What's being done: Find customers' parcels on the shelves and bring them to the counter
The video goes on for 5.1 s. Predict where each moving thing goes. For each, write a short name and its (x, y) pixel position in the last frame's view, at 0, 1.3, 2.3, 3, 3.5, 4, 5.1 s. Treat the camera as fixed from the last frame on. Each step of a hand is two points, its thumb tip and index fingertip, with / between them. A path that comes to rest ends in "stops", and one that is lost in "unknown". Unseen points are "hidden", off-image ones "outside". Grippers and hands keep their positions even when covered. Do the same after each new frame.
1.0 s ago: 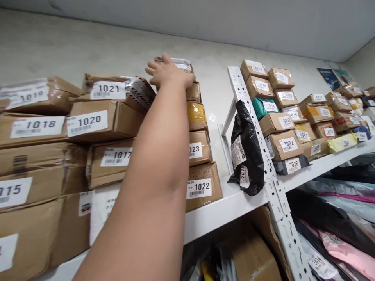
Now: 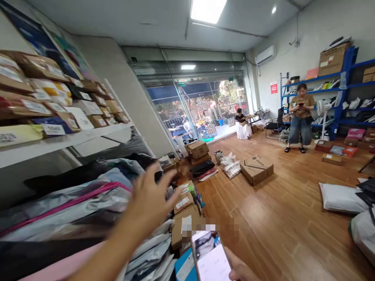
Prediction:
smartphone: (212, 261) (313, 190) (298, 185) (303, 192) (306, 194) stops
right hand: outside/(205, 251) (317, 182)/(305, 185) (306, 184)/(292, 180) (312, 193)/(296, 188) (316, 195)/(297, 189) (318, 193)/(300, 186) (324, 189)/(306, 179)

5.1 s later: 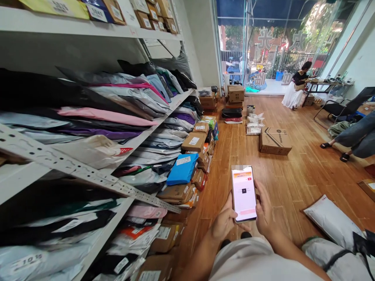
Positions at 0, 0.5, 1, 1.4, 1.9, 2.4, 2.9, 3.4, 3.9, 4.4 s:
smartphone: (244, 194) (245, 194) (244, 194) (244, 195) (243, 194) (242, 193) (242, 194) (241, 192) (238, 191) (235, 188)
left hand: (237, 215)/(235, 183) (238, 216)/(234, 184) (236, 216)/(235, 182) (236, 216)/(237, 182) (233, 214)/(236, 181) (233, 213)/(234, 181) (233, 214)/(234, 181) (232, 213)/(232, 180) (229, 209)/(230, 178) (226, 209)/(230, 177)
right hand: (257, 206)/(255, 183) (250, 215)/(246, 188) (256, 224)/(245, 205) (260, 212)/(252, 185) (259, 214)/(252, 186) (260, 214)/(251, 188) (260, 216)/(249, 191) (260, 214)/(247, 191) (255, 212)/(241, 194) (233, 219)/(225, 191)

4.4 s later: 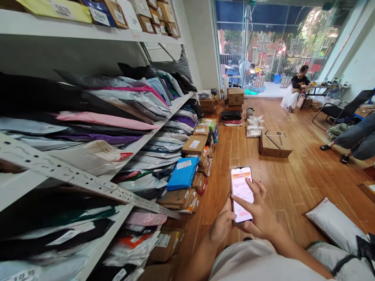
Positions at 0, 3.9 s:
smartphone: (243, 194) (205, 97)
left hand: (236, 217)/(237, 183) (183, 89)/(186, 87)
right hand: (245, 228)/(234, 198) (209, 97)/(207, 99)

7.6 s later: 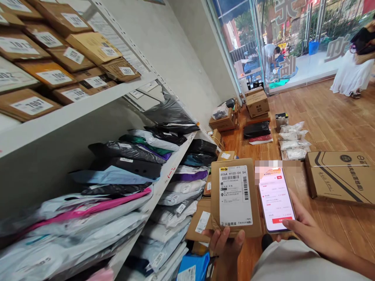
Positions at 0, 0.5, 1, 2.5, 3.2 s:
smartphone: (276, 198) (272, 202) (269, 198) (268, 194) (266, 195)
flat cardboard parcel with shipping label: hidden (230, 199) (222, 208) (225, 205) (224, 206)
right hand: (280, 219)/(277, 183) (278, 226)/(270, 188) (274, 206)/(272, 189) (271, 205)/(267, 186) (270, 207)/(265, 186)

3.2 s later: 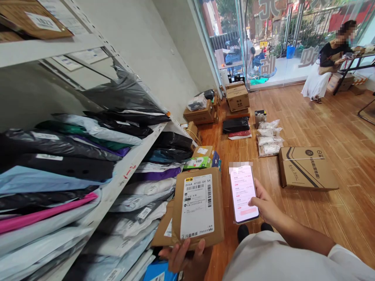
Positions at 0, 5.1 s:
smartphone: (244, 192) (66, 262)
right hand: (248, 204)/(243, 183) (59, 244)/(43, 271)

